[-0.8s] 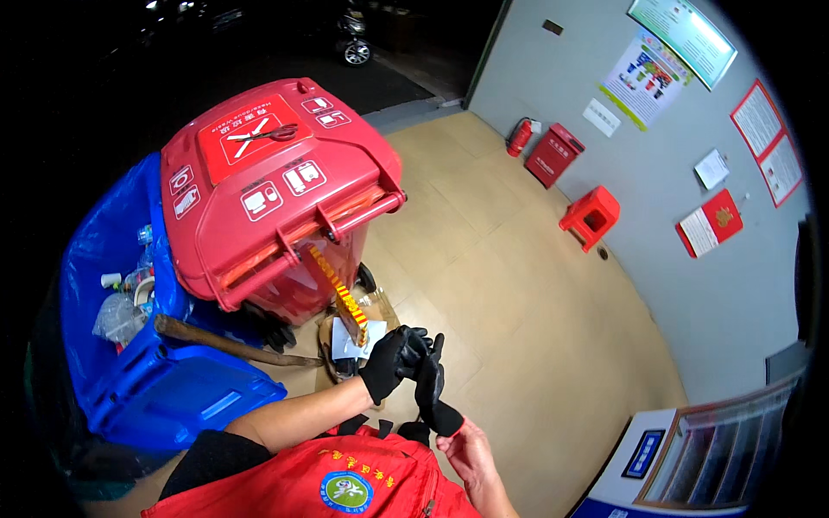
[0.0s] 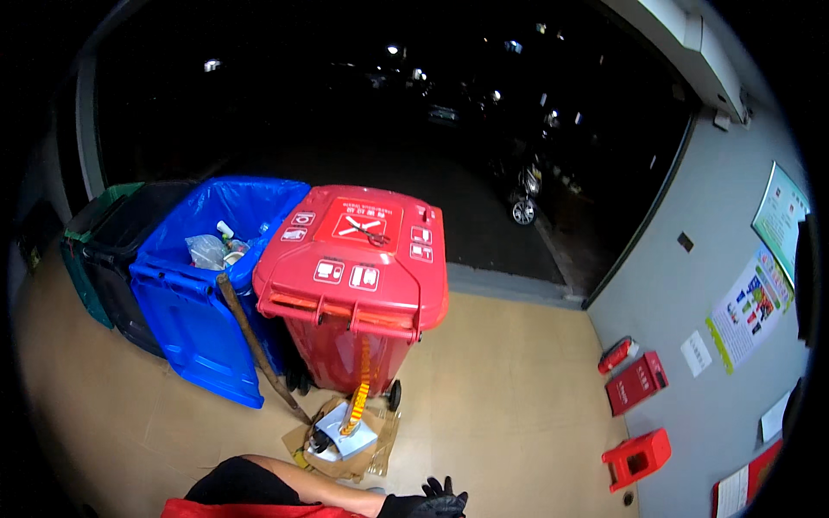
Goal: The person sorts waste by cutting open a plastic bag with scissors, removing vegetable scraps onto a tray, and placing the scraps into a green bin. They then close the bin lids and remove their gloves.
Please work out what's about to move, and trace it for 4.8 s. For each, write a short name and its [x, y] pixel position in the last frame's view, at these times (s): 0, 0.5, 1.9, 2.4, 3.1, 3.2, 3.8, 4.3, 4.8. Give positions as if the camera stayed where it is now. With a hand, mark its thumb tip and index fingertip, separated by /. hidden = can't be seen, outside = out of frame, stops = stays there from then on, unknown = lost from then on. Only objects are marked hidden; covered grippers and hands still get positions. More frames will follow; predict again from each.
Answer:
pair of black work gloves: [434, 501] [500, 437] [331, 265] [337, 268] stops
red-handled scissors: [368, 233] [368, 233] [368, 233] [363, 230] [368, 257] [383, 256] [377, 266] stops
left hand: [447, 498]/[462, 508] [468, 445]/[476, 452] [350, 283]/[337, 284] [376, 255]/[371, 240] [393, 268]/[383, 259] [411, 268]/[402, 255] [502, 433]/[502, 439] [527, 364]/[515, 362] [521, 368]/[511, 368]
right hand: [461, 503]/[449, 499] [533, 448]/[521, 448] [540, 380]/[531, 378] [528, 379]/[519, 379] [538, 347]/[528, 344] [543, 345]/[537, 346] [588, 366]/[586, 370] [534, 332]/[517, 332] [524, 348]/[510, 349]

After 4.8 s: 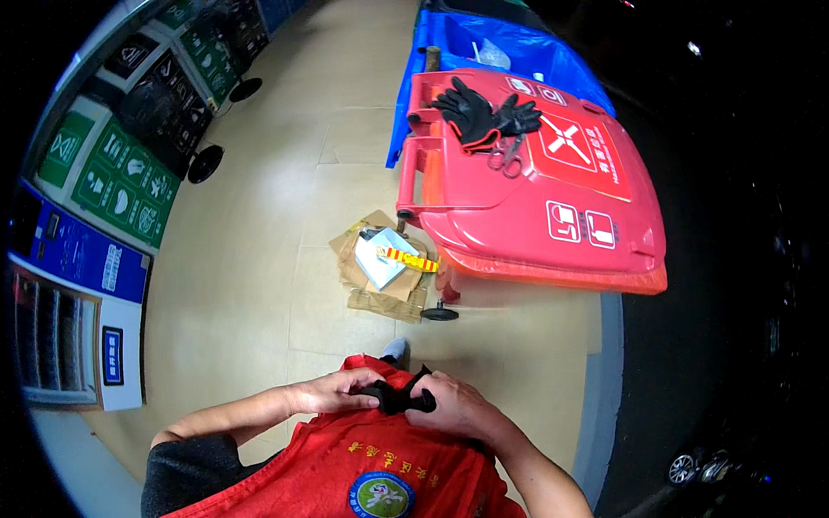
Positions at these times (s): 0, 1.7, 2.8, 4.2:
black mesh waist pouch: [396, 395] hidden [493, 497] [588, 152]
left hand: [377, 405]/[387, 394] [289, 399]/[280, 403] [311, 381]/[311, 377] [556, 157]/[566, 160]
right hand: [410, 416]/[421, 397] outside outside [633, 174]/[632, 171]

